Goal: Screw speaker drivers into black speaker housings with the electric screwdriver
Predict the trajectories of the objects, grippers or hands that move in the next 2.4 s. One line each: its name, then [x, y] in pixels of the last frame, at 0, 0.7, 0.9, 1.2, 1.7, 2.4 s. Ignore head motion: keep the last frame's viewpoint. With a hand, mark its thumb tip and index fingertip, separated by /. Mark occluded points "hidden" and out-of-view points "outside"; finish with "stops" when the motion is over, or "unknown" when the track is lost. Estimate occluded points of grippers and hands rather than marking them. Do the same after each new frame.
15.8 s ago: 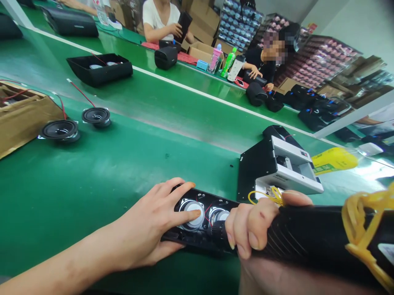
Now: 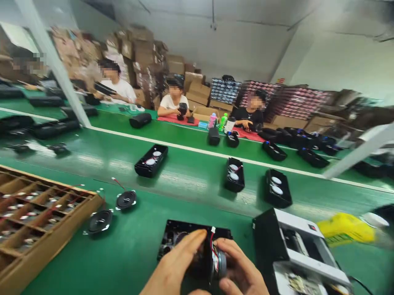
left hand: [207, 291]/[205, 239] [176, 262]/[169, 223] [177, 264]/[169, 224] stops

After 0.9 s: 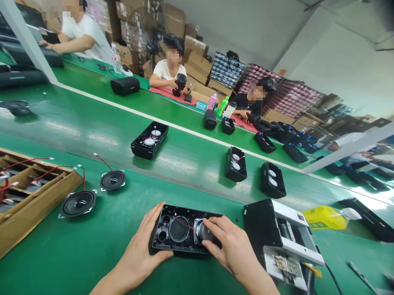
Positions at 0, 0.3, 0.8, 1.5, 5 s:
right hand: [209, 240]/[203, 223] [208, 240]/[202, 224] [208, 240]/[202, 224] [197, 230]/[194, 231] unknown

